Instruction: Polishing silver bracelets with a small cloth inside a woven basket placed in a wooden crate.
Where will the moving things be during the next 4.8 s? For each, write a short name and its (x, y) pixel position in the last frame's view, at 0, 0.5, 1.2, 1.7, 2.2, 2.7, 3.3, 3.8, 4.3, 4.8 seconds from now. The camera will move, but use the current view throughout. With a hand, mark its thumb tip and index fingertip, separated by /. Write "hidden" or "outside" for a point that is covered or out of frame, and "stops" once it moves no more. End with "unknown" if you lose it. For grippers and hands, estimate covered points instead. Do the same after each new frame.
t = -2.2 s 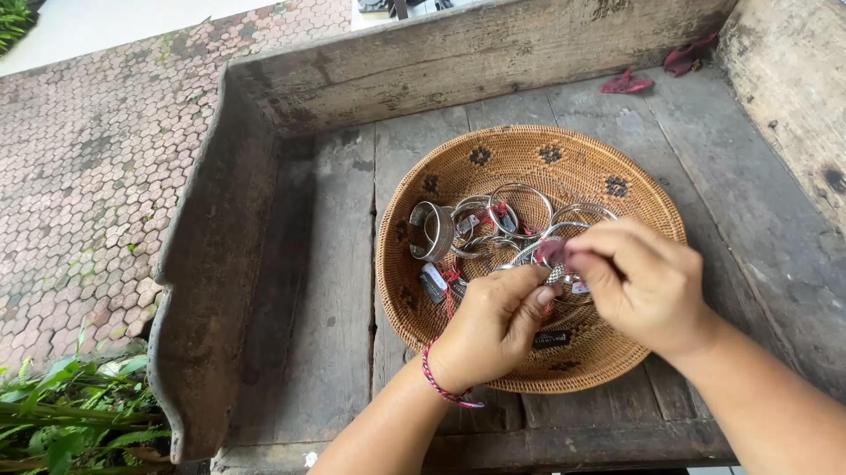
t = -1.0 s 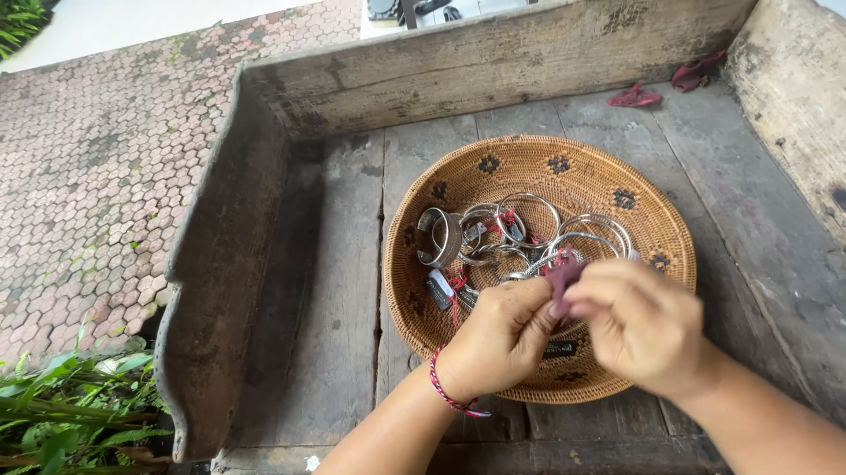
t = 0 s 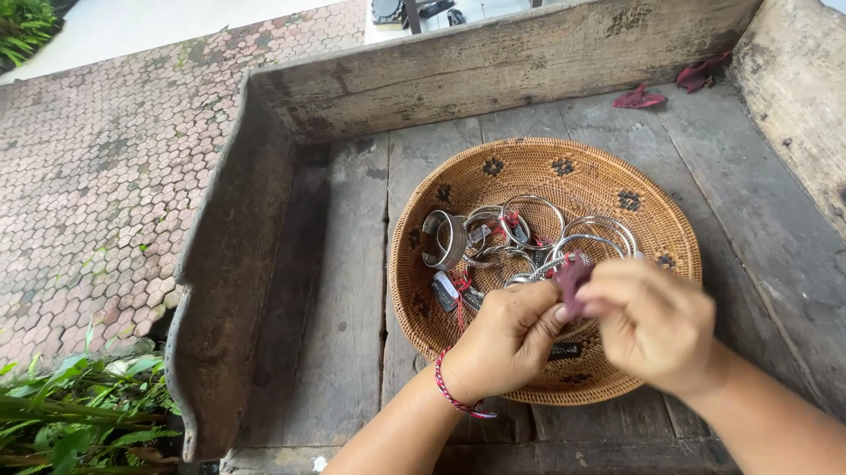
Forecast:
small maroon polishing cloth: (571, 282) (570, 290) (560, 291) (564, 259) (558, 273) (536, 266) (542, 259) (541, 246) (537, 250) (540, 255)
braided silver bracelet: (568, 301) (573, 303) (561, 307) (569, 286) (559, 294) (547, 298) (543, 292) (541, 273) (539, 276) (538, 284)
left hand: (569, 310)/(557, 324) (573, 311)/(571, 322) (561, 306)/(578, 292) (560, 308)/(549, 326) (551, 302)/(565, 305) (539, 292)/(545, 305) (538, 288)/(548, 296) (534, 284)/(544, 293) (535, 281)/(551, 278) (539, 285)/(543, 297)
right hand: (585, 298)/(586, 295) (588, 306)/(586, 290) (573, 316)/(568, 297) (590, 257)/(581, 244) (575, 292)/(559, 280) (555, 268)/(538, 258) (560, 266)/(546, 256) (564, 249)/(551, 241) (556, 254)/(546, 244) (542, 286)/(534, 272)

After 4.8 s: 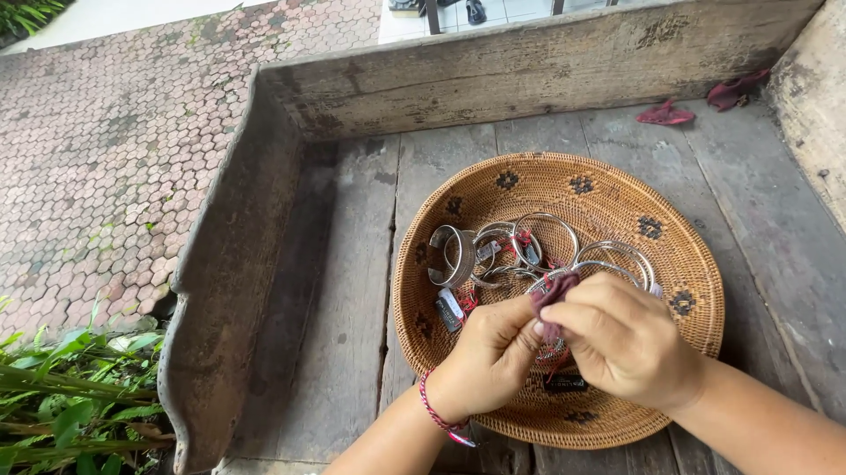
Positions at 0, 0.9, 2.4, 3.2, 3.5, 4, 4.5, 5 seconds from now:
small maroon polishing cloth: (554, 294) (558, 285) (566, 272) (556, 295) (563, 274) (545, 308) (565, 271) (541, 310)
braided silver bracelet: (550, 323) (554, 307) (558, 295) (554, 312) (556, 297) (550, 332) (555, 296) (547, 334)
left hand: (550, 325)/(554, 335) (546, 325)/(564, 339) (547, 321)/(556, 326) (548, 319)/(563, 315) (547, 320)/(554, 324) (552, 324)/(555, 331) (545, 323)/(558, 326) (550, 324)/(554, 334)
right hand: (554, 328)/(546, 311) (580, 286)/(570, 276) (582, 272)/(572, 262) (570, 302)/(559, 282) (576, 277)/(570, 263) (554, 334)/(544, 312) (580, 274)/(572, 260) (547, 330)/(541, 310)

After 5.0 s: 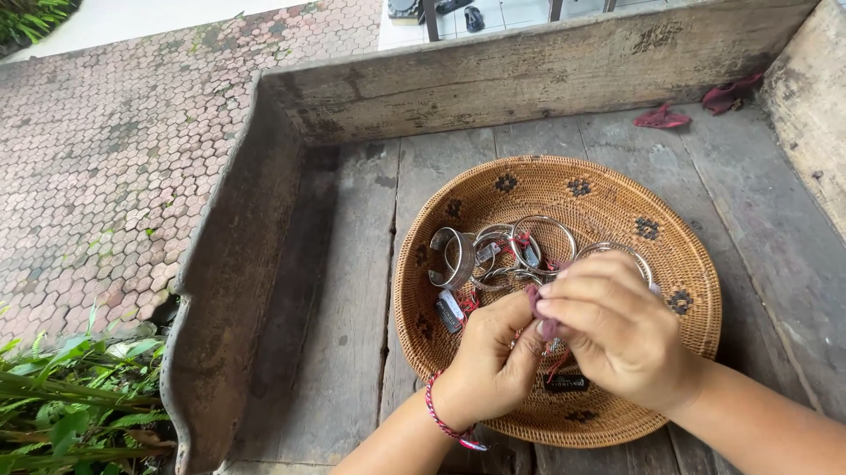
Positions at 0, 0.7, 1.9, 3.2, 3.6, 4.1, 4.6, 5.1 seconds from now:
small maroon polishing cloth: (541, 309) (543, 309) (550, 301) (559, 279) (584, 278) (597, 260) (592, 260) (544, 311)
braided silver bracelet: (547, 332) (548, 333) (552, 325) (534, 282) (548, 279) (573, 280) (556, 275) (550, 333)
left hand: (550, 322)/(554, 333) (549, 321)/(548, 335) (542, 319)/(544, 339) (491, 284)/(515, 305) (522, 330)/(551, 281) (521, 307)/(533, 294) (513, 302)/(529, 272) (543, 317)/(543, 340)
right hand: (547, 329)/(541, 308) (545, 326)/(544, 309) (562, 310)/(552, 296) (567, 278)/(557, 266) (593, 258)/(582, 270) (603, 243)/(588, 252) (598, 258)/(586, 255) (553, 327)/(550, 300)

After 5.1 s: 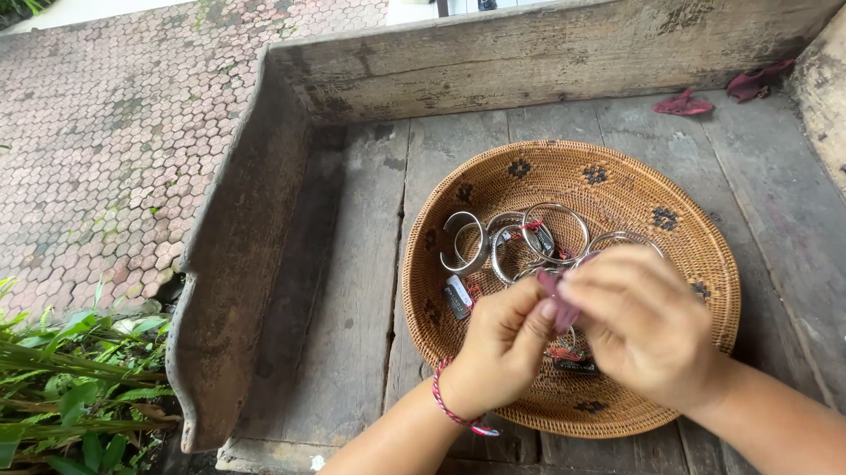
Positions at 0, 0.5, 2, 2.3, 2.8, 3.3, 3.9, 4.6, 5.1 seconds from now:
small maroon polishing cloth: (558, 298) (568, 278) (576, 238) (614, 234) (572, 259) (564, 269) (573, 250) (578, 253) (556, 266)
braided silver bracelet: (563, 321) (563, 294) (562, 273) (586, 277) (558, 275) (558, 276) (563, 282) (561, 282) (560, 295)
left hand: (557, 304)/(556, 328) (556, 306)/(571, 296) (547, 300)/(556, 291) (561, 312)/(570, 308) (552, 300)/(560, 300) (555, 303)/(543, 322) (554, 301)/(557, 296) (551, 304)/(558, 296) (543, 295)/(555, 314)
right hand: (567, 315)/(565, 288) (590, 272)/(573, 259) (595, 259)/(604, 258) (635, 247)/(653, 242) (574, 301)/(572, 281) (578, 306)/(570, 284) (593, 276)/(585, 260) (594, 281)/(587, 269) (571, 297)/(571, 285)

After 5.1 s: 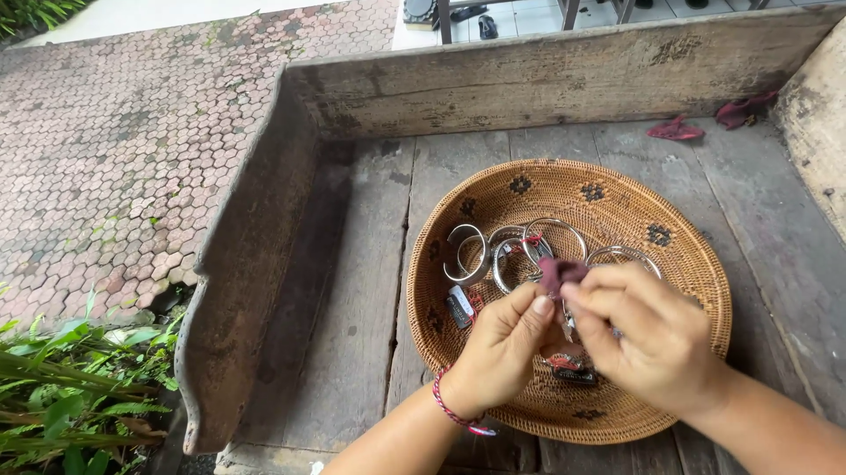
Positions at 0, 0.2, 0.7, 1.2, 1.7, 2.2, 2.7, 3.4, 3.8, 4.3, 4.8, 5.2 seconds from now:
small maroon polishing cloth: (559, 274) (565, 269) (565, 261) (569, 265) (568, 277) (583, 254) (572, 286) (571, 286) (571, 289) (578, 260) (570, 282) (565, 275)
braided silver bracelet: (563, 303) (561, 301) (561, 289) (558, 293) (564, 303) (573, 289) (582, 297) (580, 296) (580, 295) (572, 294) (567, 307) (559, 302)
left hand: (546, 303)/(558, 323) (549, 300)/(549, 325) (550, 301)/(550, 331) (551, 301)/(554, 331) (554, 308)/(552, 339) (559, 313)/(567, 336) (563, 317)/(552, 341) (568, 321)/(573, 332) (569, 324)/(549, 345) (562, 316)/(563, 324) (558, 312)/(563, 331) (551, 310)/(548, 338)
right hand: (574, 304)/(574, 292) (574, 306)/(569, 295) (584, 278)/(586, 278) (578, 296)/(577, 290) (579, 311)/(576, 297) (608, 276)/(599, 265) (580, 323)/(574, 309) (585, 325)/(573, 310) (585, 325)/(573, 310) (605, 279)/(599, 267) (577, 317)/(578, 310) (577, 305)/(579, 300)

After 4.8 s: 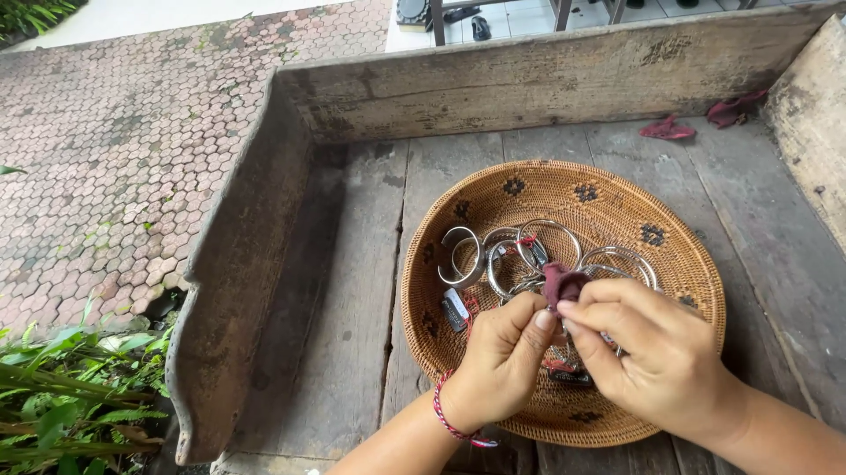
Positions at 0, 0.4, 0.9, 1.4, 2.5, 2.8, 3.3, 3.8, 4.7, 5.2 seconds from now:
braided silver bracelet: (559, 310) (551, 305) (564, 310) (571, 295) (567, 290) (569, 288) (561, 308) (555, 326) (557, 320) (556, 318)
left hand: (550, 315)/(555, 334) (544, 313)/(541, 341) (557, 334)/(533, 357) (557, 330)/(559, 356) (565, 337)/(546, 358) (560, 335)/(552, 355) (549, 325)/(544, 354) (551, 321)/(559, 345) (551, 325)/(540, 353) (550, 328)/(543, 354)
right hand: (569, 320)/(570, 313) (569, 307)/(571, 303) (591, 296)/(583, 286) (576, 337)/(565, 322) (586, 331)/(571, 318) (577, 340)/(570, 330) (589, 296)/(583, 289) (566, 335)/(560, 325) (575, 319)/(570, 313) (581, 319)/(569, 306)

